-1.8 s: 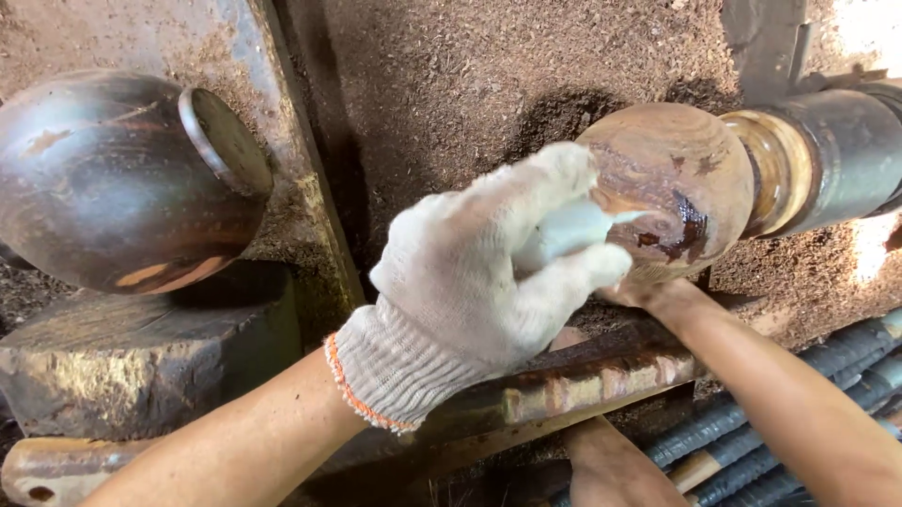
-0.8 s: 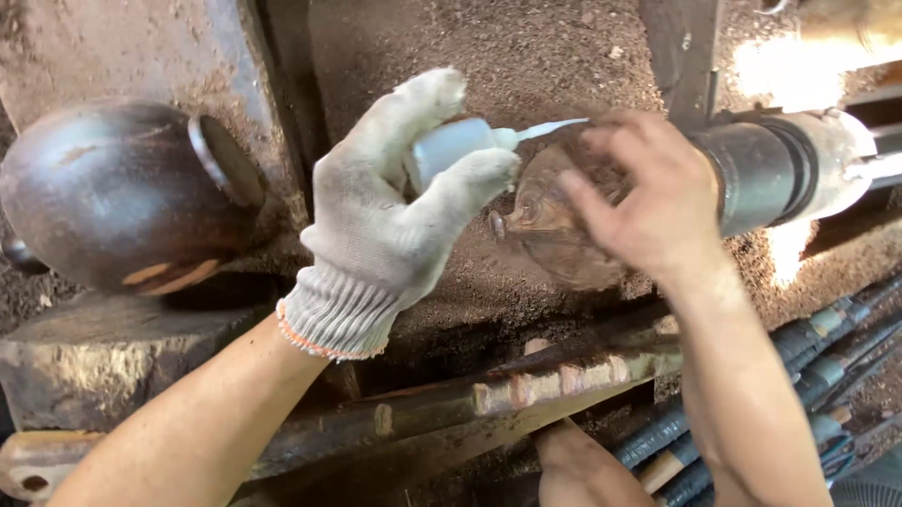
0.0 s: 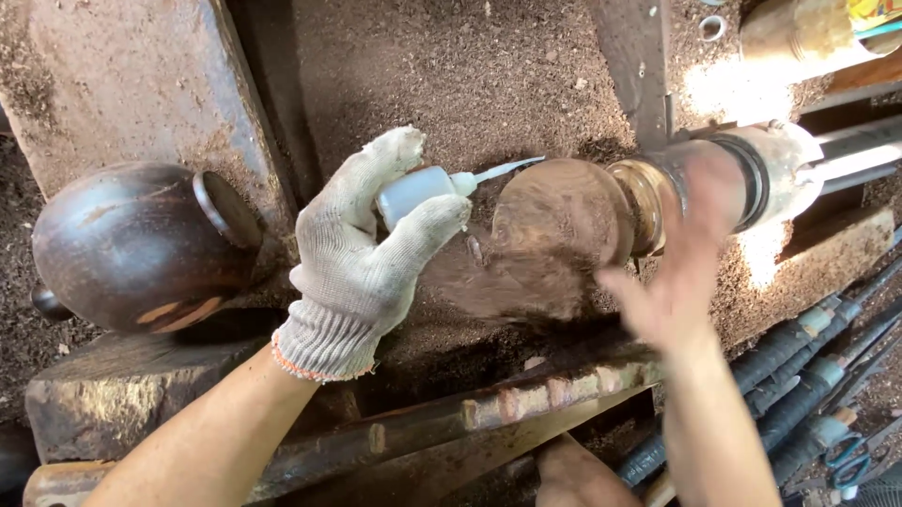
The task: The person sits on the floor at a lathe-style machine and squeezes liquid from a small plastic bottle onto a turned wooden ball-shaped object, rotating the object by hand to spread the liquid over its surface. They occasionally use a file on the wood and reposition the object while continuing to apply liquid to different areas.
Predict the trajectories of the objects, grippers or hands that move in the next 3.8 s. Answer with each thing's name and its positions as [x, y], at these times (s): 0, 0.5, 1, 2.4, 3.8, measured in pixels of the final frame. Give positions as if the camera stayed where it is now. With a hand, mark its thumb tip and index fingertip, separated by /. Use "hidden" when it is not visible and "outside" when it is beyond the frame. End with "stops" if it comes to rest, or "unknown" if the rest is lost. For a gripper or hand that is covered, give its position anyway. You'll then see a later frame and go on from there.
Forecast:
small plastic squeeze bottle: [421, 194] [409, 190] [459, 223] [503, 273] [461, 267]
light brown turned wooden ball: [561, 225] [561, 225] [561, 225] [561, 225] [587, 226]
left hand: [452, 212]/[418, 148] [438, 202]/[404, 137] [485, 233]/[451, 165] [541, 294]/[518, 226] [496, 280]/[470, 226]
right hand: [625, 279]/[730, 160] [482, 343]/[497, 296] [450, 408]/[445, 361] [464, 442]/[474, 382] [670, 149]/[676, 146]

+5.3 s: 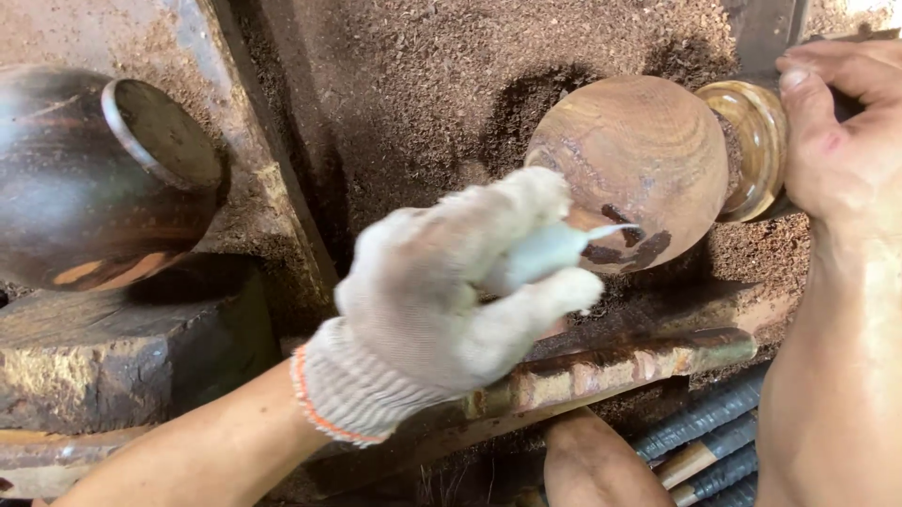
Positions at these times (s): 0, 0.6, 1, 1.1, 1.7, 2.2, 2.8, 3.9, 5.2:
small plastic squeeze bottle: [540, 253] [506, 229] [481, 206] [482, 204] [447, 189] [428, 159] [366, 104] [389, 95] [539, 239]
light brown turned wooden ball: [629, 173] [630, 172] [623, 183] [623, 183] [623, 183] [623, 183] [635, 160] [642, 179] [674, 174]
left hand: [586, 276]/[549, 198] [552, 257]/[509, 161] [532, 240]/[490, 147] [531, 229]/[486, 141] [495, 218]/[454, 119] [478, 179]/[436, 86] [434, 118]/[400, 19] [423, 108]/[397, 21] [596, 266]/[560, 173]
right hand: [814, 99]/[793, 84] [824, 106]/[811, 84] outside/[888, 266] [832, 285]/[800, 275] [573, 259]/[555, 215] [662, 313]/[675, 274] [553, 207]/[587, 171] [513, 280]/[530, 222] [874, 91]/[860, 58]

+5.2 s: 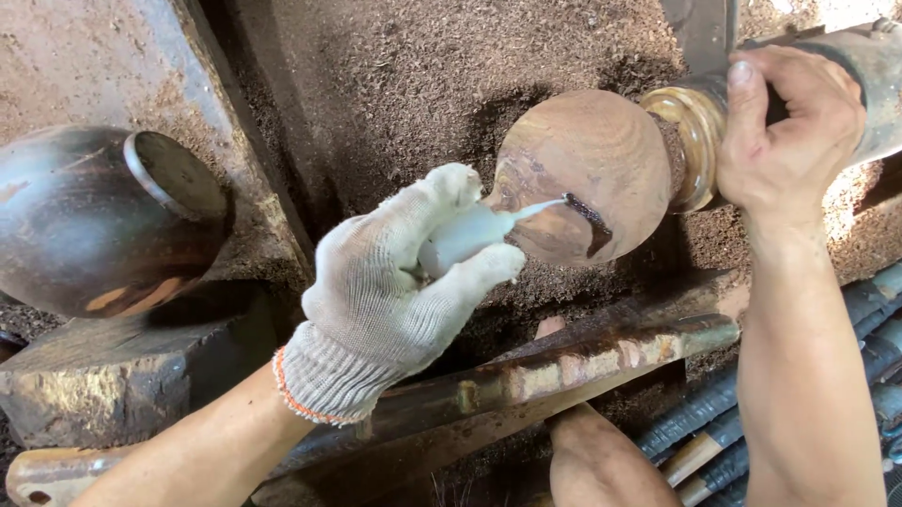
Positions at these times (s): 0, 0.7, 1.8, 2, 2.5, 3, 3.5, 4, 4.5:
small plastic squeeze bottle: [468, 237] [413, 208] [401, 202] [413, 211] [385, 177] [333, 145] [295, 125] [261, 116] [274, 127]
light brown turned wooden ball: [584, 177] [579, 185] [550, 194] [550, 194] [550, 194] [550, 194] [544, 211] stops
left hand: [515, 253]/[478, 184] [441, 223]/[418, 153] [439, 220]/[414, 150] [441, 222]/[423, 153] [418, 190]/[381, 117] [359, 159]/[330, 89] [329, 135]/[299, 76] [297, 130]/[266, 52] [307, 135]/[271, 50]
right hand: [756, 95]/[740, 70] [696, 79]/[702, 80] [786, 254]/[774, 251] [624, 311]/[624, 287] [592, 296]/[596, 265] [610, 354]/[618, 319] [484, 248]/[490, 225] [499, 245]/[494, 219] [494, 230]/[504, 200]

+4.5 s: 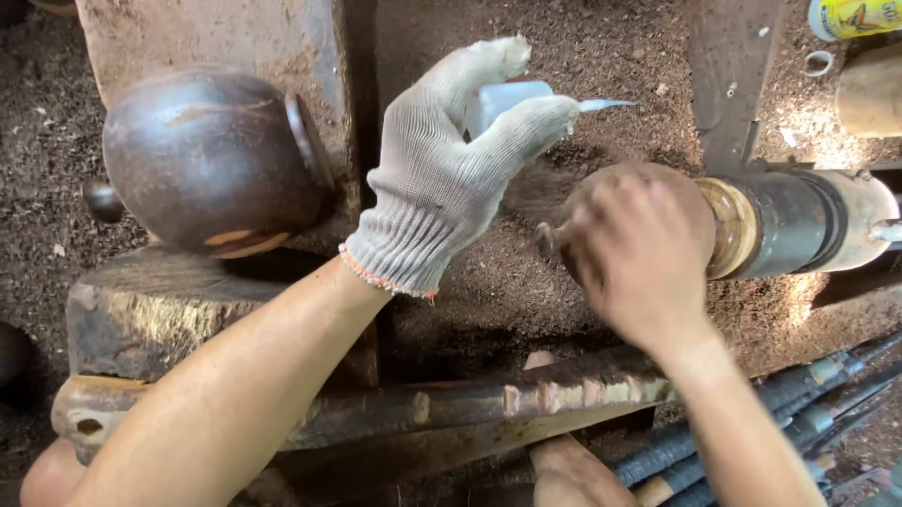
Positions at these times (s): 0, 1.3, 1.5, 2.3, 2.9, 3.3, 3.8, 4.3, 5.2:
small plastic squeeze bottle: [516, 107] [567, 184] [573, 199] [567, 202] [560, 195] [549, 170] [534, 131] [530, 121] [557, 189]
left hand: [564, 119]/[527, 54] [602, 208]/[584, 144] [608, 218]/[589, 161] [606, 219]/[581, 161] [604, 212]/[575, 150] [595, 188]/[563, 125] [585, 140]/[557, 90] [571, 128]/[548, 78] [587, 195]/[569, 153]
right hand: [577, 238]/[587, 217] [618, 229]/[604, 161] [678, 106]/[678, 80] unknown

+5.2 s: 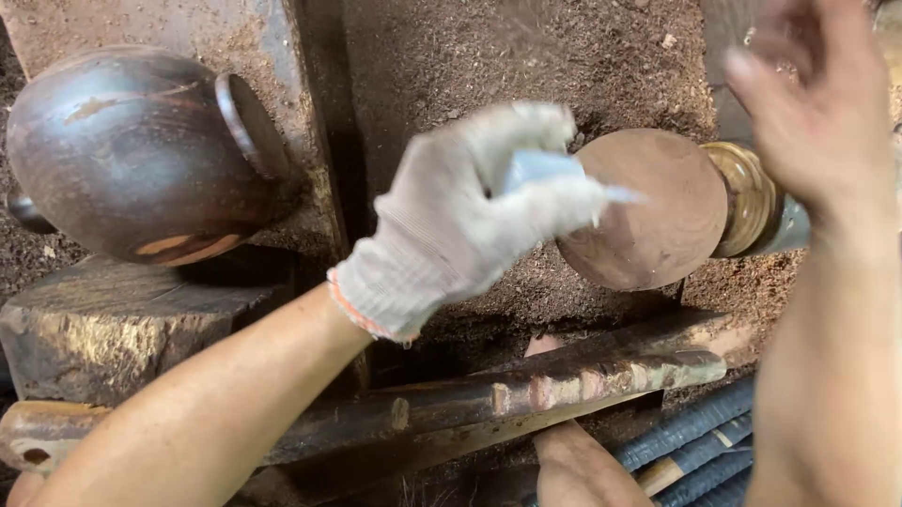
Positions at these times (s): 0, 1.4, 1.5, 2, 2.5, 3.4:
small plastic squeeze bottle: [544, 175] [575, 225] [562, 203] [547, 171] [548, 183] [544, 210]
light brown turned wooden ball: [644, 210] [651, 192] [653, 192] [641, 203] [647, 197] [646, 198]
left hand: [580, 182]/[559, 128] [619, 252]/[598, 186] [607, 225]/[585, 161] [593, 188]/[553, 119] [599, 202]/[561, 141] [592, 230]/[559, 167]
right hand: [722, 67]/outside [722, 201]/[703, 154] [723, 184]/[699, 142] [722, 133]/[695, 121] [729, 95]/[702, 90] [790, 163]/[747, 152]

